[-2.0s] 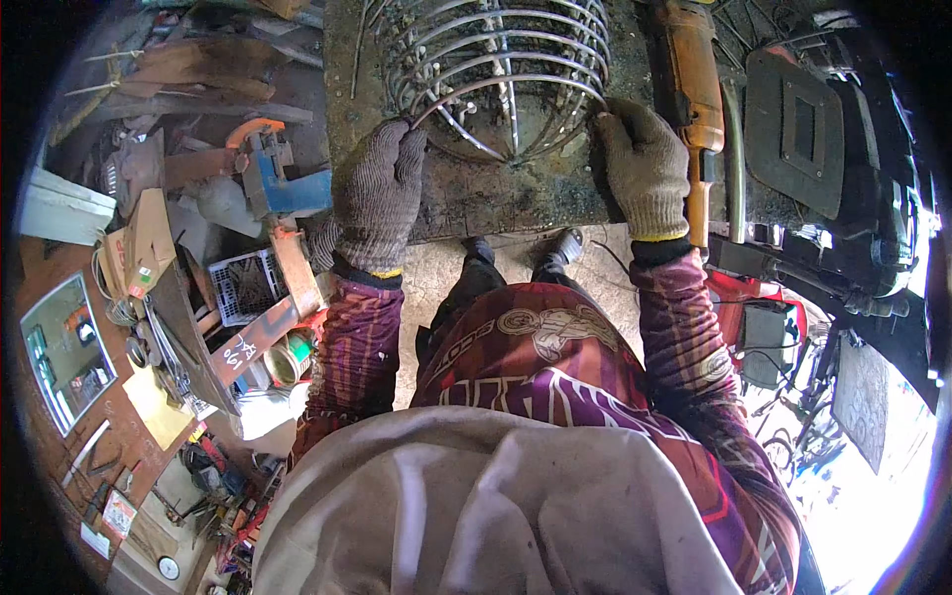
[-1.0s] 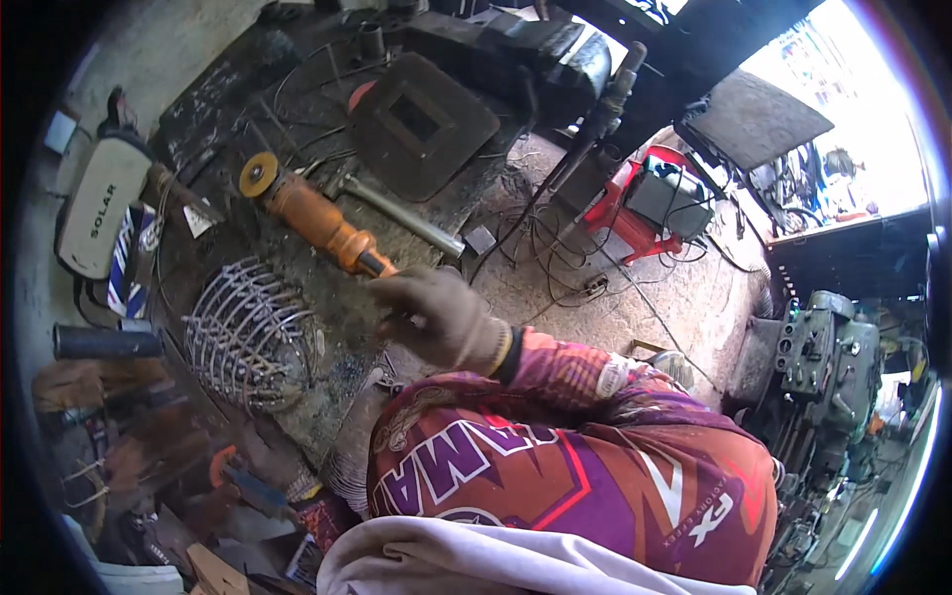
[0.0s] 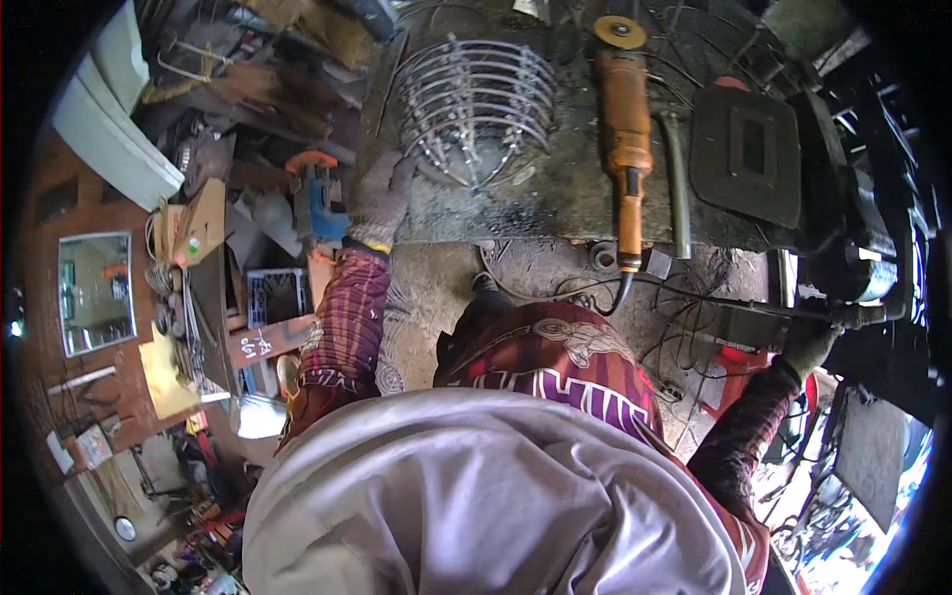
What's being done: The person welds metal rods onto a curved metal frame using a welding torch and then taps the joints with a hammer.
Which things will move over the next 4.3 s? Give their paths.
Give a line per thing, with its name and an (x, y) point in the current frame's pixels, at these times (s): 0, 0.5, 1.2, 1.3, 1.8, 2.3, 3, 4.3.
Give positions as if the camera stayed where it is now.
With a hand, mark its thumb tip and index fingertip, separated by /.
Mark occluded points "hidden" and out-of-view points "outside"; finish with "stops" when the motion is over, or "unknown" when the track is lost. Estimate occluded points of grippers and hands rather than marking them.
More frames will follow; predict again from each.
welding electrode holder: (855, 314) (881, 362) (586, 82) (573, 82) (517, 90) (524, 99) (507, 100) (504, 102)
right hand: (818, 310)/(824, 298) (853, 371)/(856, 359) (631, 160)/(653, 106) (619, 161)/(642, 101) (581, 164)/(591, 102) (596, 179)/(603, 116) (580, 177)/(587, 108) (587, 176)/(579, 109)

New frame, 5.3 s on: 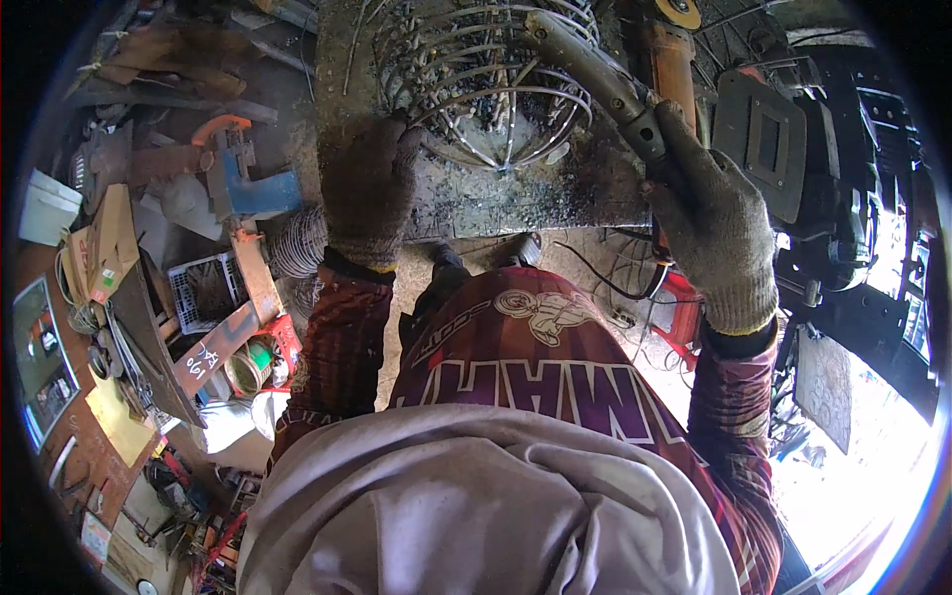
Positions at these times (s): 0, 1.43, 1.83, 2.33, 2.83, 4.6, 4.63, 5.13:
welding electrode holder: (607, 92) (627, 77) (612, 93) (627, 82) (643, 71) (615, 83) (614, 83) (585, 93)
right hand: (664, 186)/(667, 107) (674, 189)/(675, 135) (665, 188)/(669, 114) (650, 190)/(660, 140) (671, 181)/(691, 116) (667, 188)/(681, 139) (665, 192)/(675, 142) (645, 190)/(649, 118)

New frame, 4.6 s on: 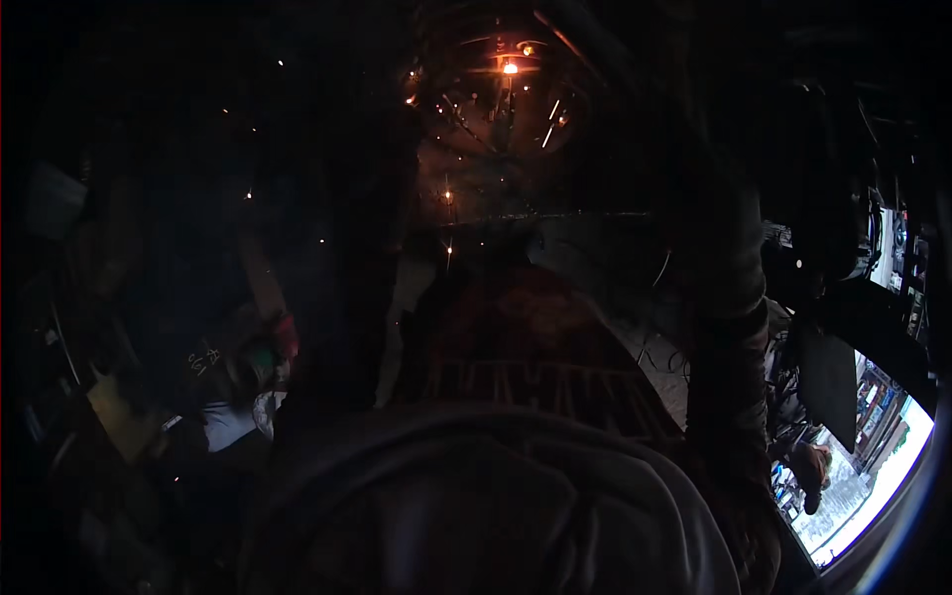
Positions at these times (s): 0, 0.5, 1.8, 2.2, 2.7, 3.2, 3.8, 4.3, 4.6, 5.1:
welding electrode holder: (610, 67) (582, 77) hidden (664, 58) (756, 137) (765, 163) (719, 156) (813, 285) (814, 375) (773, 338)
curved metal rod: hidden (487, 71) hidden hidden (509, 71) hidden hidden hidden hidden hidden
left hand: (415, 125)/(411, 107) (405, 123)/(398, 109) (417, 120)/(406, 97) (416, 128)/(405, 103) (391, 148)/(371, 121) (686, 309)/(682, 280) (681, 325)/(674, 302) (615, 311)/(640, 274) (640, 284)/(650, 257) (868, 260)/(863, 239)
right hand: (664, 172)/(672, 122) (643, 171)/(645, 99) (672, 155)/(700, 104) (677, 161)/(701, 106) (725, 186)/(711, 175) (732, 213)/(721, 187) (674, 225)/(736, 165) (761, 305)/(787, 274) (799, 374)/(808, 343) (771, 339)/(769, 326)

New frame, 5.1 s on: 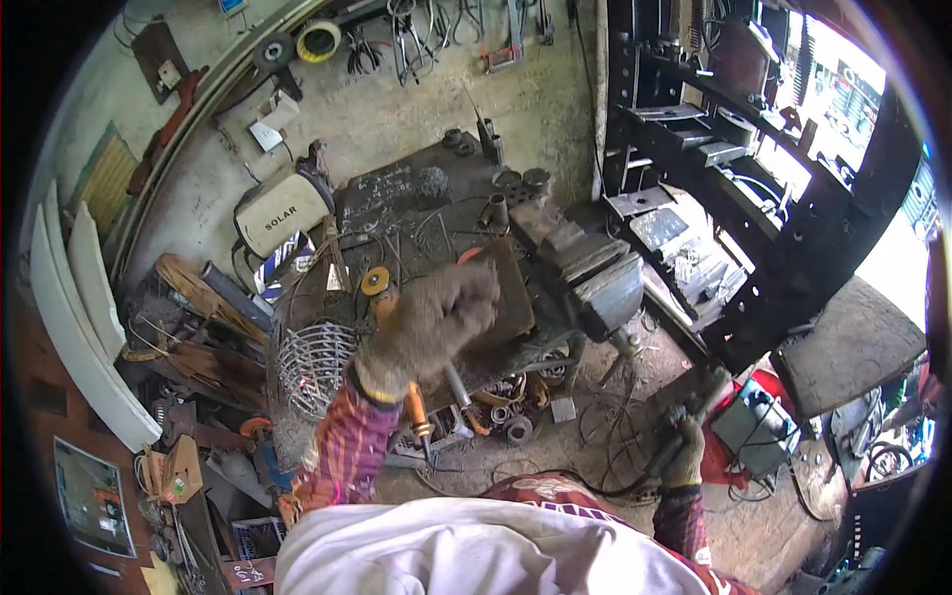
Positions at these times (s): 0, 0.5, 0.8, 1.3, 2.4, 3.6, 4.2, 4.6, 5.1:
welding electrode holder: (692, 416) (712, 420) (700, 443) (681, 459) (706, 425) (550, 478) (520, 479) (516, 479) (516, 472)
welding electrode stick: hidden hidden hidden hidden (654, 398) (411, 515) (384, 514) (376, 523) (392, 517)
left hand: (489, 305)/(491, 295) (444, 49)/(433, 42) (416, 4)/(401, 4) (411, 14)/(397, 12) (550, 396)/(553, 400) (429, 480)/(430, 462) (417, 473)/(417, 454) (400, 469)/(411, 449) (416, 471)/(418, 452)
right hand: (689, 420)/(679, 411) (694, 435)/(690, 427) (678, 446)/(681, 438) (664, 463)/(671, 456) (686, 450)/(677, 412) (533, 521)/(535, 464) (510, 524)/(511, 478) (510, 523)/(509, 486) (509, 518)/(511, 476)

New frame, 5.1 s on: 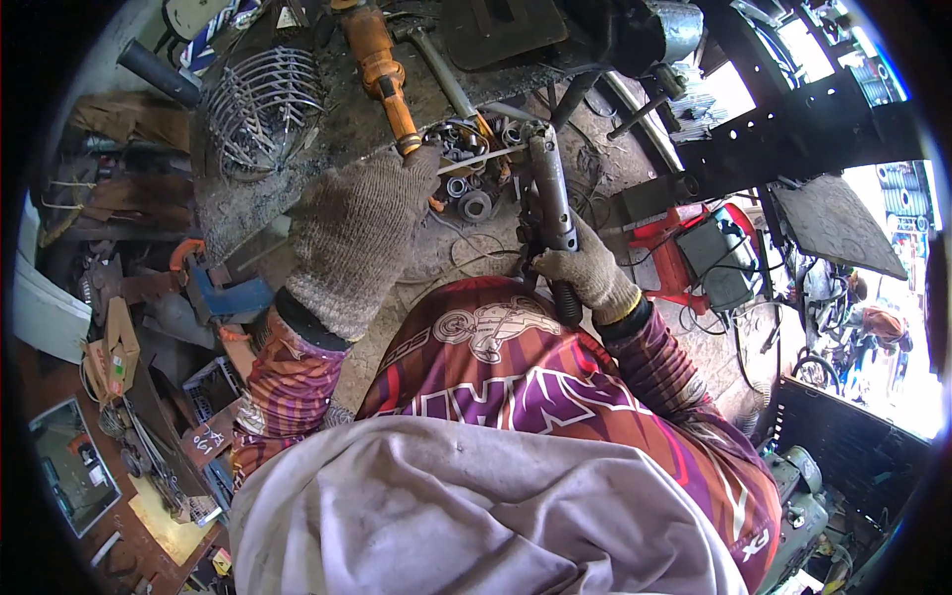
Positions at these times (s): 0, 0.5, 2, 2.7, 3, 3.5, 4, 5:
welding electrode holder: (549, 196) (544, 208) (699, 56) (694, 74) (522, 24) stops
welding electrode stick: (476, 159) (493, 172) (814, 113) (799, 127) (783, 102) hidden hidden hidden
left hand: (415, 186)/(420, 156) (421, 188)/(421, 165) (488, 212)/(484, 195) (470, 194)/(464, 176) (250, 197)/(242, 189) (235, 193)/(231, 187) (239, 194)/(234, 189) (188, 169)/(194, 167)
right hand: (534, 265)/(528, 211) (526, 270)/(537, 222) (702, 82)/(684, 69) (674, 120)/(680, 98) (594, 109)/(611, 85) (333, 115)/(339, 106) (340, 123)/(341, 113) (374, 119)/(381, 93)

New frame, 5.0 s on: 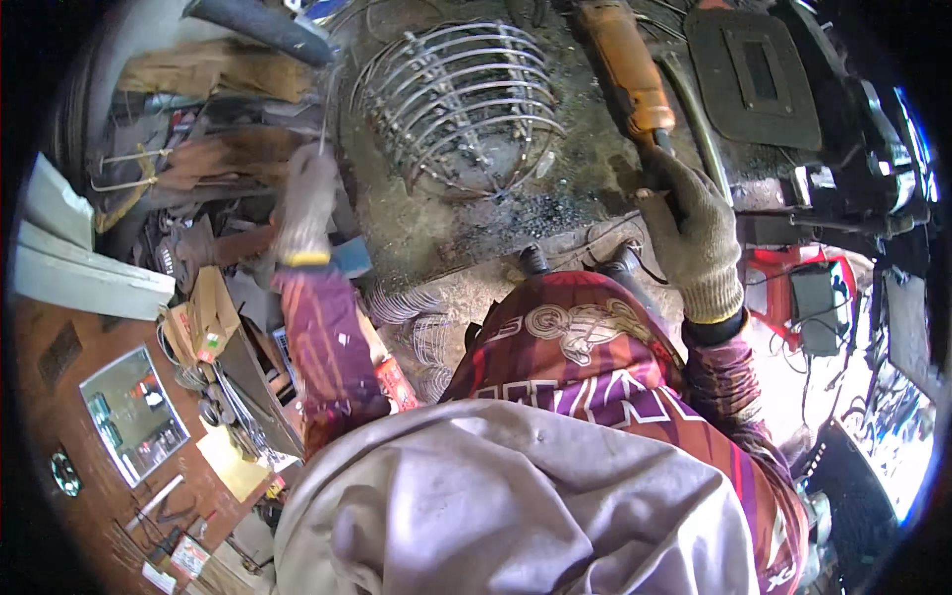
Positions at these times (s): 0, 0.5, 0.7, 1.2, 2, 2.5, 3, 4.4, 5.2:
curved metal rod: (324, 119) (464, 165) (493, 177) (493, 147) (502, 165) (497, 163) (501, 165) (501, 174) (495, 171)
left hand: (328, 155)/(333, 148) (416, 321)/(406, 273) (454, 312)/(451, 260) (495, 284)/(474, 230) (532, 282)/(496, 228) (532, 276)/(492, 227) (533, 278)/(496, 226) (537, 278)/(490, 233) (534, 283)/(491, 237)
right hand: (652, 193)/(657, 155) (646, 199)/(639, 160) (651, 208)/(644, 165) (656, 213)/(643, 174) (631, 204)/(621, 162) (584, 173)/(575, 131) (565, 166)/(552, 125) (601, 247)/(574, 185) (636, 211)/(650, 127)

